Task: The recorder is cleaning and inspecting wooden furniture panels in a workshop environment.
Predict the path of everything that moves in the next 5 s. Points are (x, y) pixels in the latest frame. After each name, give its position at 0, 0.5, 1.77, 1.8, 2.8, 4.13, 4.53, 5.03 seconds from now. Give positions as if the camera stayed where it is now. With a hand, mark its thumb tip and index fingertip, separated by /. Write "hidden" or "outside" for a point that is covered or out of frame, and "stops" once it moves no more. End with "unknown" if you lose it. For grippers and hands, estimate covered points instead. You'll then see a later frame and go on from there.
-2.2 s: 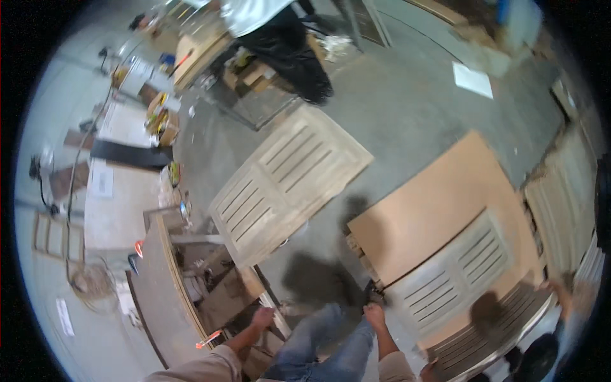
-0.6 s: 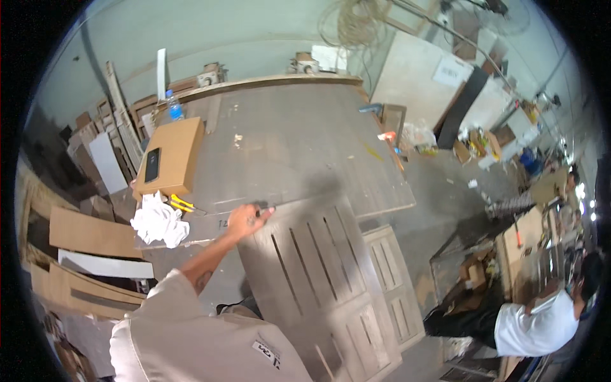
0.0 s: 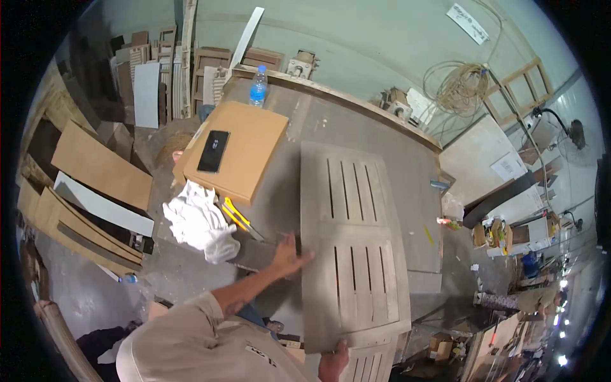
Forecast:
grey slotted wooden door panel: (353, 234) (341, 165) (336, 169) (335, 170) (336, 168) (333, 164) (337, 169) (337, 169)
white cleaning rag: (200, 222) (200, 222) (200, 222) (200, 222) (200, 222) (200, 222) (200, 222) (258, 249)
left hand: (310, 252)/(293, 228) (305, 198)/(294, 176) (297, 204)/(294, 189) (297, 205)/(293, 189) (312, 133)/(298, 120) (294, 124)/(296, 119) (260, 235)/(249, 218) (251, 224)/(239, 217)
right hand: (346, 342)/(340, 335) (307, 258)/(305, 260) (371, 180)/(384, 179) (370, 178)/(383, 176) (373, 168)/(382, 163) (374, 168)/(381, 164) (375, 169)/(384, 166) (376, 217)/(374, 200)

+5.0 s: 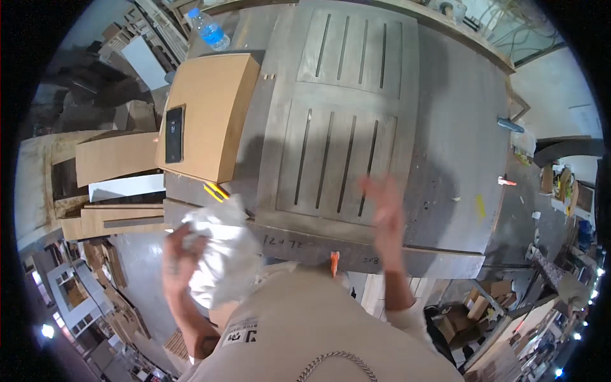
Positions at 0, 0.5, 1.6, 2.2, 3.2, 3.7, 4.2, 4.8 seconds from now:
white cleaning rag: (221, 253) (398, 250) (351, 242) (343, 244) (353, 242) (365, 248) (379, 242) (386, 232)
left hand: (204, 234)/(194, 225) (279, 181)/(260, 168) (284, 181)/(263, 167) (285, 181)/(263, 167) (273, 182)/(262, 168) (272, 182)/(262, 169) (266, 182)/(257, 170) (345, 238)/(342, 227)
right hand: (373, 214)/(383, 172) (392, 234)/(389, 209) (349, 230)/(339, 216) (336, 220)/(330, 213) (341, 226)/(331, 217) (345, 226)/(336, 219) (378, 214)/(372, 202) (435, 219)/(423, 202)

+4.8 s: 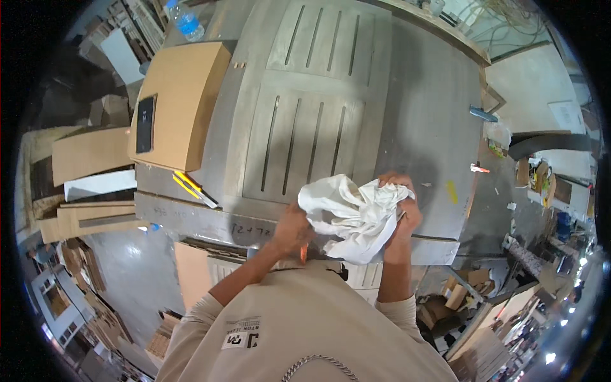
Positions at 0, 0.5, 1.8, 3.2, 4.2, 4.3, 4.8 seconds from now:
grey slotted wooden door panel: (315, 84) (315, 84) (315, 84) (315, 84) (315, 84) (315, 84) (311, 96)
white cleaning rag: (353, 216) (331, 203) (338, 39) (389, 69) (438, 142) stops
left hand: (313, 225)/(310, 214) (324, 189)/(331, 177) (263, 118)/(246, 101) (261, 120)/(244, 103) (271, 109)/(254, 93) (272, 114)/(254, 99) (243, 139)/(236, 140)
right hand: (403, 201)/(390, 184) (331, 195)/(344, 171) (315, 6)/outside (384, 24)/(384, 15) (402, 145)/(406, 123) (385, 164)/(394, 141) (366, 171)/(384, 160)

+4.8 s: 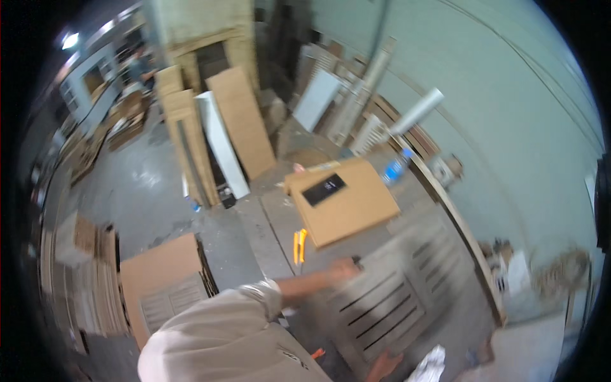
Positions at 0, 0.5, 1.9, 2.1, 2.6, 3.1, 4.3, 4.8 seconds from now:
grey slotted wooden door panel: (406, 285) (419, 311) (419, 331) (440, 336) outside outside outside outside
left hand: (356, 268)/(348, 262) (426, 319)/(408, 306) (358, 319)/(349, 331) (368, 309)/(359, 323) (385, 315)/(395, 334) (348, 352)/(356, 374) (346, 379)/outside (335, 375)/outside
right hand: (387, 347)/(400, 349) (350, 338)/(352, 336) (404, 373)/(412, 372) outside unknown

